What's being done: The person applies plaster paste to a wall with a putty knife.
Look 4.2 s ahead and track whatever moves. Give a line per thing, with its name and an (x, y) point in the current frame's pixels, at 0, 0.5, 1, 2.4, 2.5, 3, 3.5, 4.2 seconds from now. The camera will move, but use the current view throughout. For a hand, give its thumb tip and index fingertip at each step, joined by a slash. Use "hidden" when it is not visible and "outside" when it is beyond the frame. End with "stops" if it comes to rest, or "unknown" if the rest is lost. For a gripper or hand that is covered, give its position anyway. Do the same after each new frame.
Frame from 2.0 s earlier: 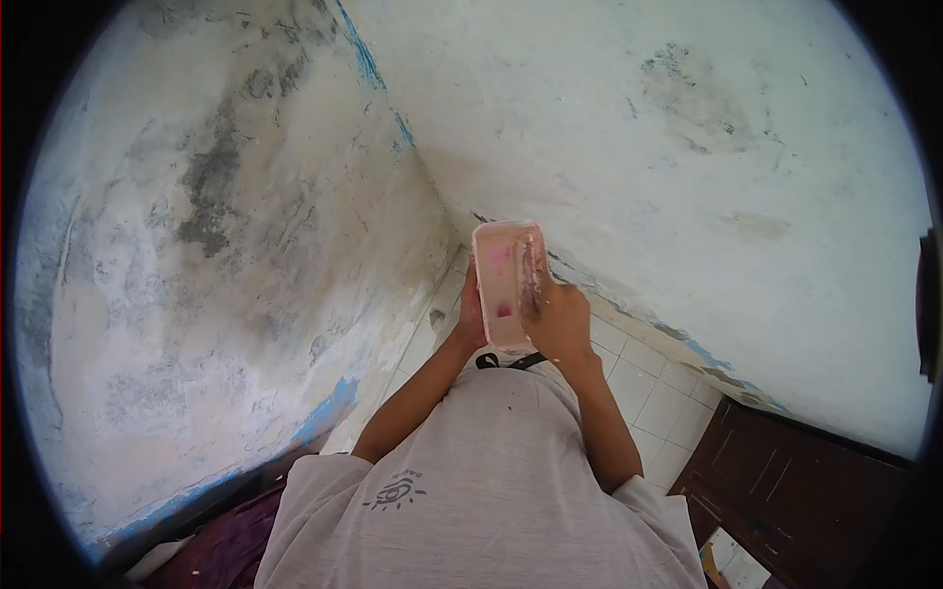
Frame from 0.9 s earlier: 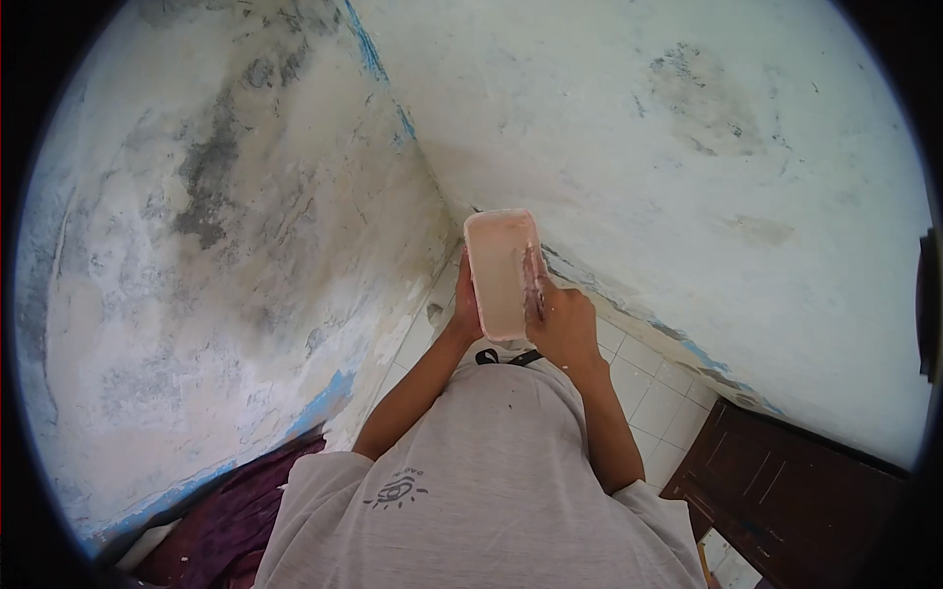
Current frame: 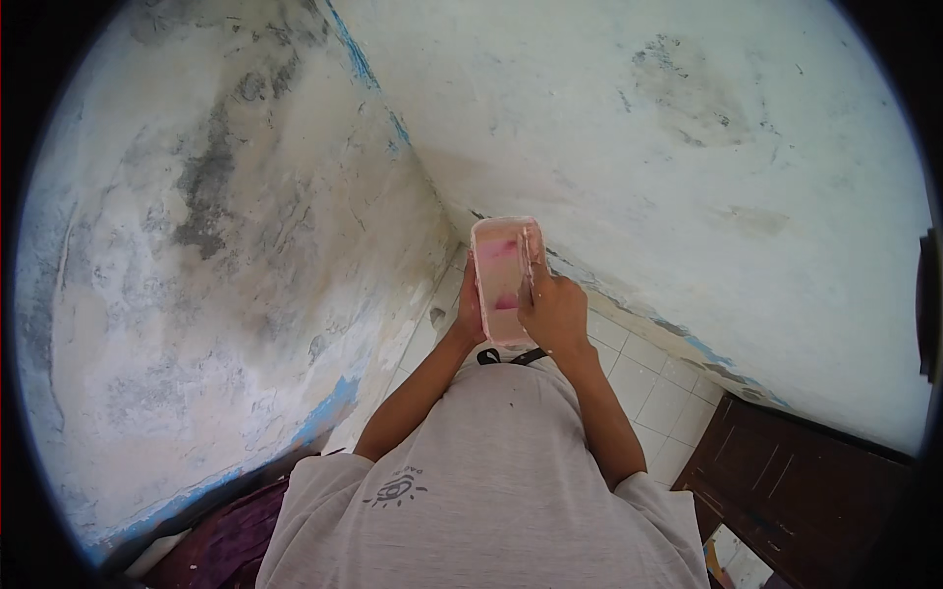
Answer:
pink rectangular plastic tub: (508, 281) (497, 274) (498, 277) (507, 280) (512, 283) (511, 283) (503, 285) (495, 309)
red-handled putty knife: (526, 268) (529, 274) (513, 279) (530, 276) (537, 271) (526, 273) (503, 285) (520, 299)
left hand: (471, 253)/(516, 244) (461, 250)/(511, 236) (458, 251)/(504, 234) (472, 254)/(517, 241) (475, 253)/(520, 241) (468, 254)/(513, 242) (461, 259)/(508, 248) (461, 279)/(504, 270)
right hand: (523, 291)/(531, 269) (528, 297)/(535, 280) (517, 302)/(523, 278) (527, 296)/(536, 279) (529, 292)/(539, 278) (522, 297)/(529, 276) (503, 295)/(511, 270) (517, 325)/(529, 302)

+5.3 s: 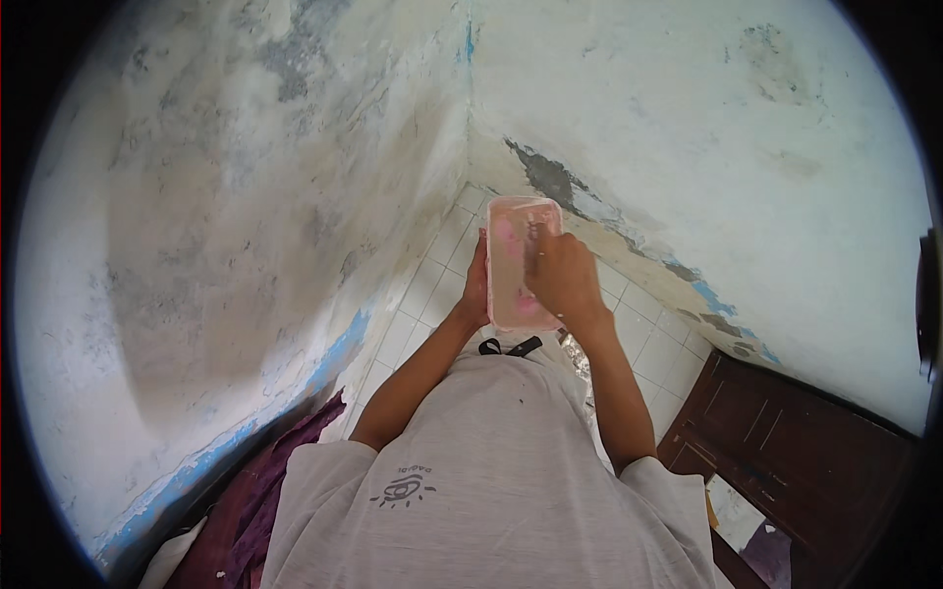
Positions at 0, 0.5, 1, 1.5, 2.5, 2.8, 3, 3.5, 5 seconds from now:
pink rectangular plastic tub: (523, 262) (503, 278) (493, 280) (473, 275) (482, 275) (482, 275) (485, 274) stops
red-handled putty knife: (533, 255) (498, 269) (479, 280) (472, 285) (492, 281) (485, 289) (492, 284) (537, 263) (473, 266)
left hand: (479, 232)/(526, 225) (459, 248)/(504, 239) (446, 252)/(490, 242) (432, 252)/(480, 240) (441, 248)/(485, 237) (439, 247)/(488, 239) (441, 246)/(489, 240) (438, 245)/(487, 231) (438, 244)/(483, 230)
right hand: (529, 254)/(539, 245) (491, 274)/(502, 262) (477, 281)/(488, 265) (468, 280)/(478, 268) (491, 277)/(500, 273) (487, 282)/(495, 280) (497, 279)/(504, 277) (546, 267)/(542, 260) (474, 263)/(485, 259)

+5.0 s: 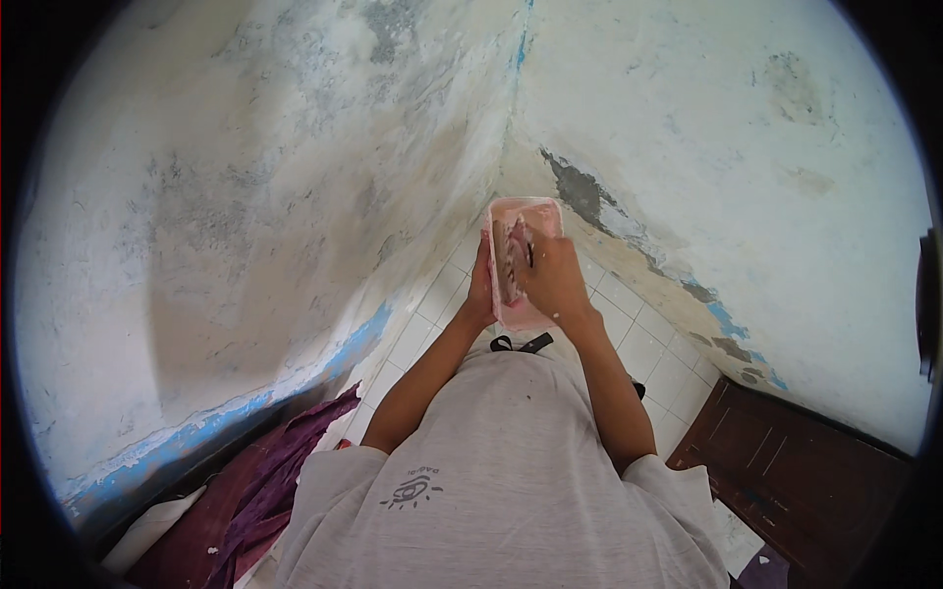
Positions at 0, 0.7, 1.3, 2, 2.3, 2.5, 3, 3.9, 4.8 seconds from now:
pink rectangular plastic tub: (526, 262) (528, 264) (520, 267) (543, 269) (539, 245) (558, 238) (576, 214) (580, 202) (527, 217)
red-handled putty knife: (516, 255) (544, 256) (539, 276) (537, 254) (561, 250) (559, 217) (580, 191) (584, 186) (536, 227)
left hand: (480, 233)/(524, 225) (487, 234)/(533, 228) (484, 237)/(529, 231) (501, 234)/(541, 230) (501, 220)/(543, 210) (516, 208)/(553, 201) (530, 186)/(565, 176) (536, 177)/(575, 165) (484, 194)/(527, 186)
right hand: (518, 252)/(527, 249) (544, 254)/(553, 252) (540, 269)/(547, 271) (538, 248)/(545, 246) (559, 247)/(565, 245) (560, 217)/(565, 217) (582, 187)/(586, 188) (583, 189)/(586, 185) (535, 225)/(541, 216)

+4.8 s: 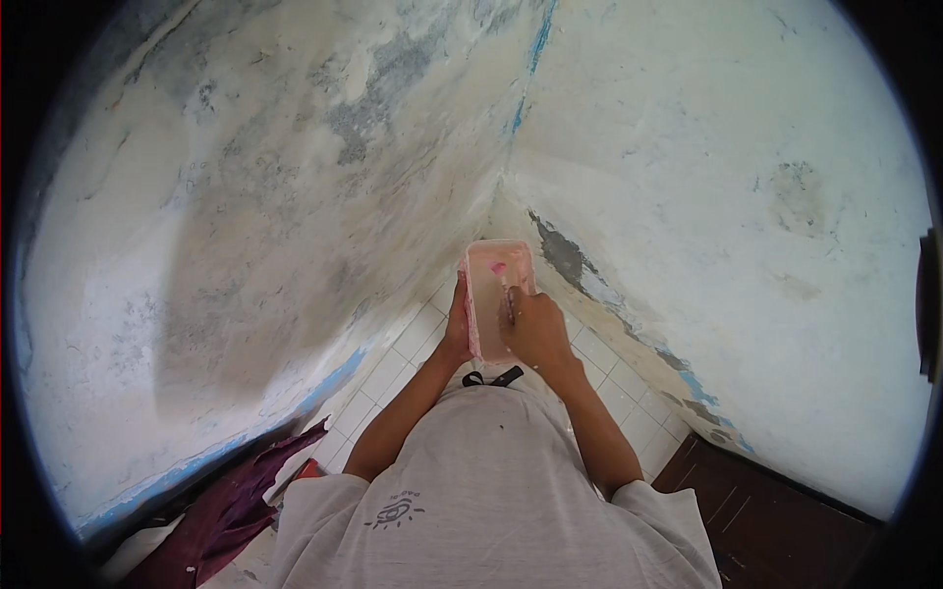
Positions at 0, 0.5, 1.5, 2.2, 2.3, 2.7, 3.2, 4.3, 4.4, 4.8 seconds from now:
red-handled putty knife: (507, 312) (499, 302) (505, 283) (524, 293) (508, 292) (519, 294) (501, 292) (507, 279) (493, 289) (503, 284)
right hand: (506, 311)/(514, 301) (501, 302)/(510, 295) (505, 278)/(513, 275) (519, 285)/(529, 289) (510, 289)/(520, 289) (516, 291)/(526, 282) (502, 288)/(513, 288) (504, 284)/(513, 283) (493, 285)/(501, 287) (502, 282)/(512, 288)

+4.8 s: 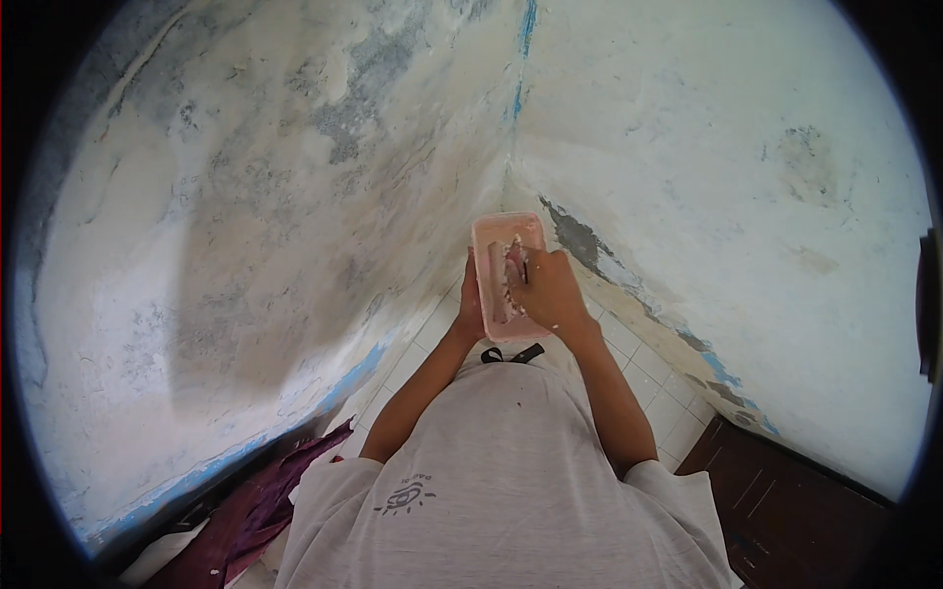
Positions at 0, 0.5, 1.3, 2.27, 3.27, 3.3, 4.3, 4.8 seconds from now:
pink rectangular plastic tub: (510, 275) (514, 269) (509, 269) (523, 276) (504, 270) (507, 270) (514, 298) (543, 340)
red-handled putty knife: (514, 271) (508, 273) (521, 263) (522, 259) (537, 268) (530, 270) (523, 283) (535, 328)
left hand: (470, 251)/(511, 241) (471, 245)/(514, 235) (470, 246)/(511, 238) (480, 247)/(519, 235) (468, 245)/(511, 237) (469, 245)/(511, 237) (478, 263)/(520, 258) (499, 295)/(543, 293)
right hand: (512, 270)/(523, 275) (512, 270)/(522, 271) (524, 263)/(534, 267) (525, 253)/(536, 258) (527, 268)/(538, 266) (527, 271)/(537, 268) (522, 289)/(533, 280) (540, 336)/(549, 331)

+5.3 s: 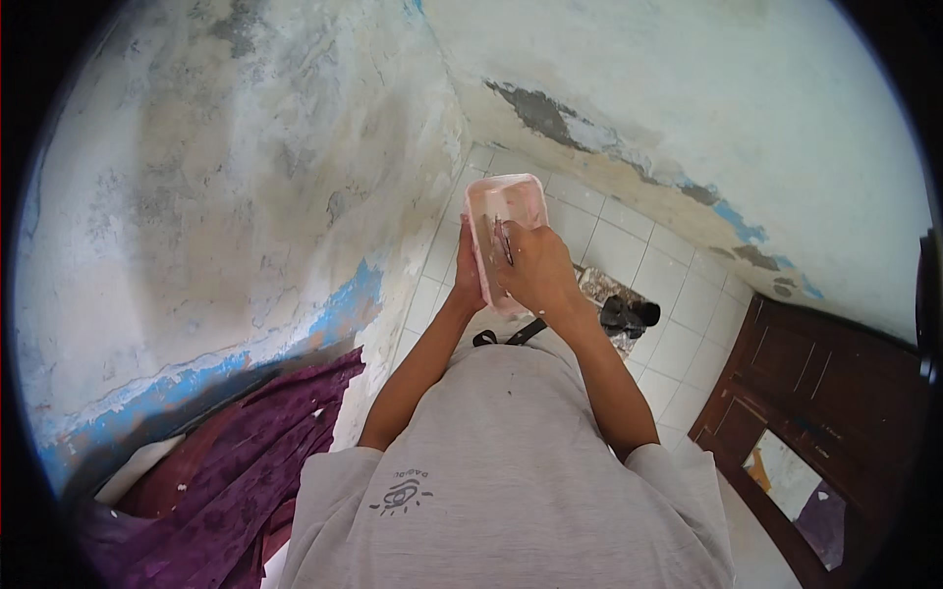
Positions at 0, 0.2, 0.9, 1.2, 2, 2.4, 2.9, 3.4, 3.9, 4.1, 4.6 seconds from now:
pink rectangular plastic tub: (505, 241) (500, 294) (492, 364) (525, 367) (588, 315) stops
red-handled putty knife: (501, 247) (523, 284) (514, 357) (546, 369) (591, 322) stops
black plastic bag: (620, 315) (620, 315) (620, 315) (620, 315) (620, 315) (620, 315) (626, 320) (641, 339) (587, 377) (554, 383) (549, 366)
left hand: (459, 218)/(508, 207) (448, 260)/(498, 243) (460, 315)/(503, 305) (498, 338)/(523, 336) (567, 306)/(563, 301) (560, 310)/(549, 300) (631, 305)/(626, 300) (635, 341)/(635, 333) (535, 341)/(546, 337) (536, 352)/(562, 357) (529, 358)/(552, 353)
right hand: (504, 251)/(511, 237) (518, 287)/(529, 277) (516, 357)/(528, 346) (552, 378)/(570, 360) (587, 332)/(595, 325) (641, 327)/(653, 312) (639, 342)/(642, 332) (648, 365)/(654, 352) (586, 409)/(590, 401) (576, 393)/(579, 390) (567, 353)/(572, 348)

